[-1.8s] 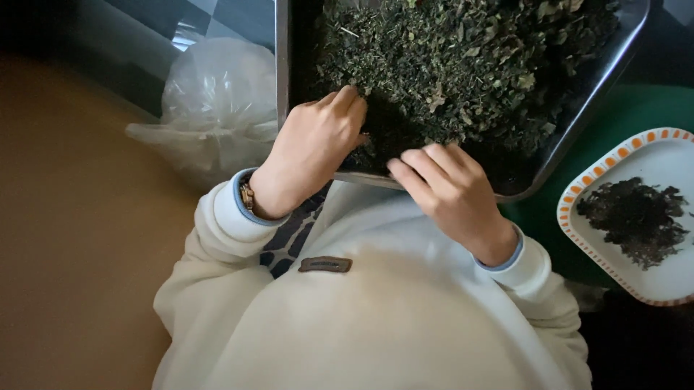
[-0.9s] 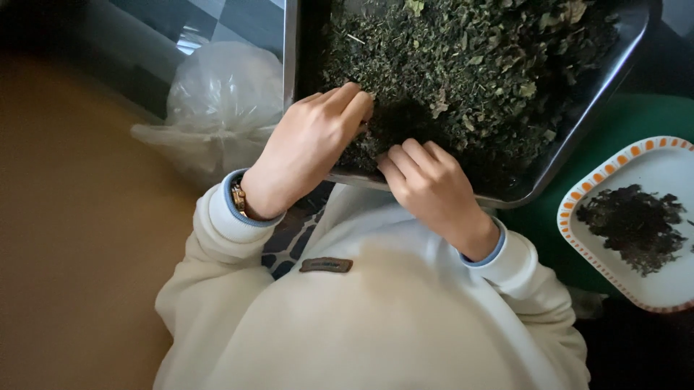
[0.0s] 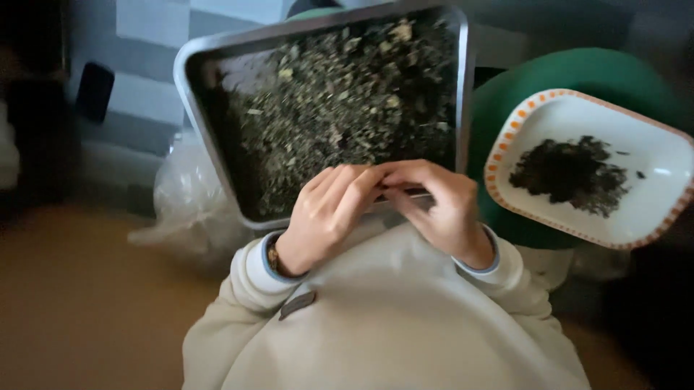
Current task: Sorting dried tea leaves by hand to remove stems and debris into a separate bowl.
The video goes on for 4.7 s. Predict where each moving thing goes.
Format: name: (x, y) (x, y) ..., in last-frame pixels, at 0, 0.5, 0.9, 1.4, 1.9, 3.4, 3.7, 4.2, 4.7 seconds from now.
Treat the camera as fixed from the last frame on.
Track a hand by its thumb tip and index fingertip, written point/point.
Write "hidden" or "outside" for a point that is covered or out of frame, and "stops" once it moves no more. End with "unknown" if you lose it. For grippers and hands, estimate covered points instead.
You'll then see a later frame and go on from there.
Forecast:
small dark tea leaf scrap: (382, 185) (394, 185) (567, 170) hidden hidden hidden hidden hidden hidden
left hand: (380, 182)/(387, 171) (391, 189)/(391, 178) (390, 189)/(381, 178) (382, 161)/(392, 110) (368, 175)/(364, 142) (363, 177)/(350, 133) (363, 177)/(349, 132) (363, 177)/(350, 132) (361, 171)/(344, 129)
right hand: (385, 186)/(387, 179) (402, 188)/(404, 184) (570, 163)/(575, 165) (481, 139)/(493, 125) (401, 108)/(403, 52) (370, 98)/(406, 37) (369, 110)/(398, 50) (364, 124)/(388, 65) (363, 146)/(373, 91)

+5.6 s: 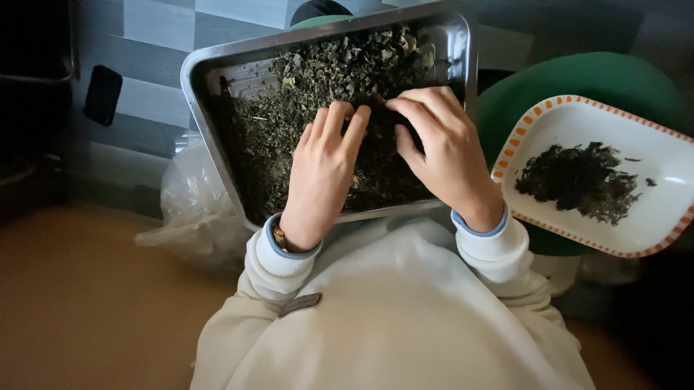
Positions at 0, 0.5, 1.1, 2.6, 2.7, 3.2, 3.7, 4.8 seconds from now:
small dark tea leaf scrap: hidden hidden hidden (387, 155) (390, 157) (405, 172) (609, 182) hidden
left hand: (359, 132)/(363, 114) (359, 127)/(360, 120) (356, 126)/(357, 122) (386, 157)/(382, 148) (387, 158)/(385, 151) (408, 176)/(407, 158) (385, 172)/(389, 137) (381, 173)/(371, 150)
right hand: (399, 120)/(389, 104) (399, 120)/(386, 111) (392, 119)/(387, 109) (392, 154)/(387, 149) (393, 158)/(389, 152) (413, 170)/(416, 166) (610, 184)/(623, 180) (381, 122)/(389, 82)

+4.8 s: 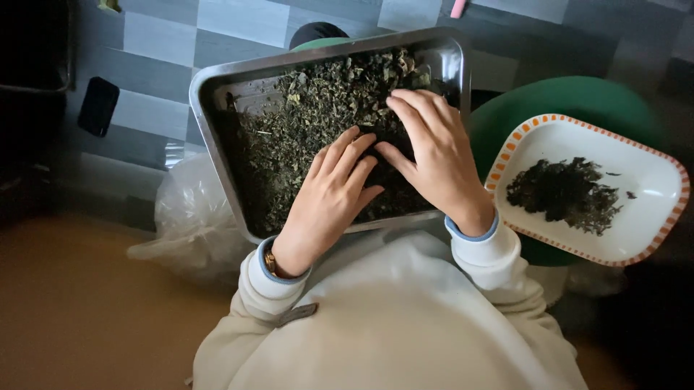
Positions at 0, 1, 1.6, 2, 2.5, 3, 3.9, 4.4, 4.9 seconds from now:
white bowl with orange-dotted rim: (587, 188) (587, 188) (587, 188) (587, 188) (587, 188) (587, 188) (581, 197) (575, 220) (573, 215)
small dark tea leaf scrap: hidden hidden hidden hidden (389, 115) (438, 149) hidden hidden hidden
left hand: (379, 185)/(370, 162) (383, 187)/(378, 160) (381, 179)/(383, 165) (377, 173)/(383, 167) stops
right hand: (380, 137)/(387, 99) (423, 155)/(426, 109) (562, 194)/(585, 184) (408, 123)/(401, 103) (398, 117)/(391, 110) (444, 152)/(443, 144) (654, 208)/(686, 189) (643, 236)/(671, 217) (650, 225)/(690, 206)

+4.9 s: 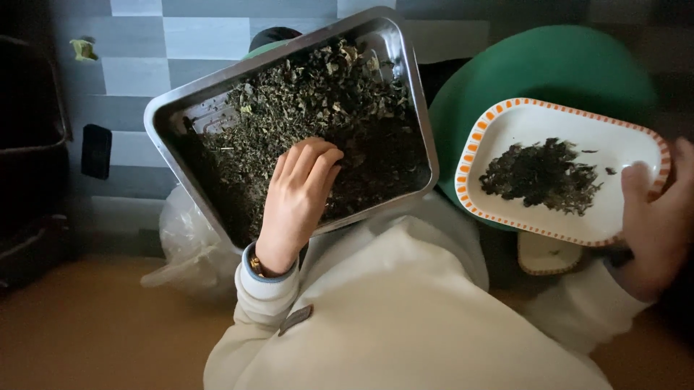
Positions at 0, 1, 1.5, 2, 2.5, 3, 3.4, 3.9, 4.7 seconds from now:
white bowl with orange-dotted rim: (562, 171) (563, 188) (563, 188) (563, 188) (563, 188) (565, 182) (568, 161) (573, 155) (573, 155)
round green stool: (542, 128) (540, 141) (550, 140) (545, 138) stops
left hand: (336, 164)/(338, 155) (342, 166)/(341, 156) (342, 166)/(340, 157) (342, 166)/(343, 156) (342, 168)/(341, 157) (345, 168)/(343, 157) (341, 171)/(339, 156) (341, 182)/(346, 151) (324, 185)/(330, 162)
right hand: (642, 167)/(681, 140) (639, 122)/(650, 88) (686, 139)/(669, 115) (648, 133)/(655, 106) outside/(678, 128) (647, 171)/(660, 165) (652, 141)/(670, 138) (691, 200)/(674, 227) (376, 131)/(380, 132)

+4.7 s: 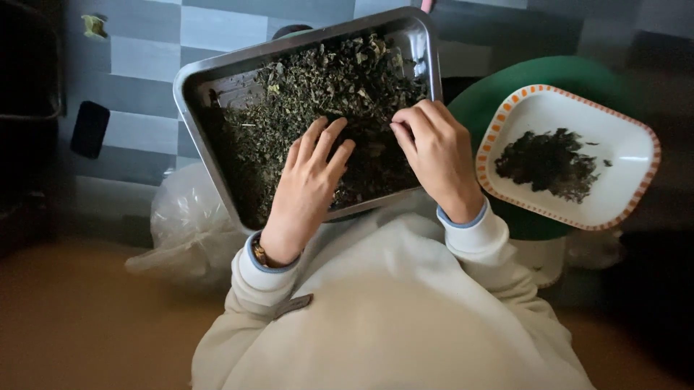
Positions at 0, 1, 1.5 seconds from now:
small dried tea fragment: hidden (386, 120) (411, 132)
left hand: (339, 168)/(349, 144) (379, 106)/(383, 104) (379, 110)/(383, 107)
right hand: (394, 121)/(398, 121) (393, 124)/(395, 125) (415, 129)/(423, 133)

